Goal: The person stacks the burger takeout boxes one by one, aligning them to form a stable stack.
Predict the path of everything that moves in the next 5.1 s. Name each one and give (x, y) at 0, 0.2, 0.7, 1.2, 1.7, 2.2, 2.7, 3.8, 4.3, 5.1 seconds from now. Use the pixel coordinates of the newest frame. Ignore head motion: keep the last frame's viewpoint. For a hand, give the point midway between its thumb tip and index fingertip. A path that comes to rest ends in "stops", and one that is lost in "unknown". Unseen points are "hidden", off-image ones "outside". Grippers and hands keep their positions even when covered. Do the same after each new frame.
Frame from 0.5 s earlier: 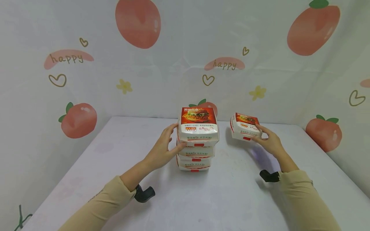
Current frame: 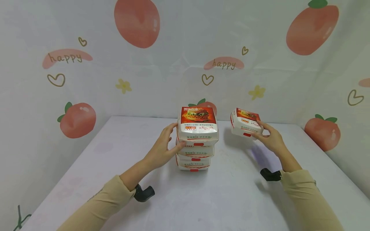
red and white burger box: (246, 123) (247, 122) (249, 118) (248, 115) (247, 111) (245, 107) (243, 103) (232, 98) (222, 99) (209, 102)
right hand: (255, 127) (256, 126) (258, 122) (258, 119) (258, 115) (256, 111) (254, 108) (242, 104) (233, 106) (219, 108)

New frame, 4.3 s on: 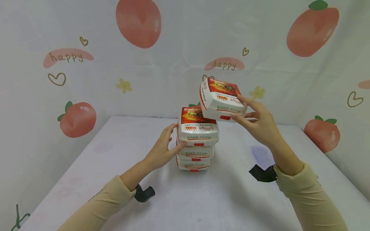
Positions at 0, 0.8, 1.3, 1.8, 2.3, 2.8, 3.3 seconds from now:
red and white burger box: (223, 99) (209, 103) (204, 104) (202, 105) (201, 106) (201, 106) hidden
right hand: (234, 106) (220, 108) (215, 110) (213, 111) stops

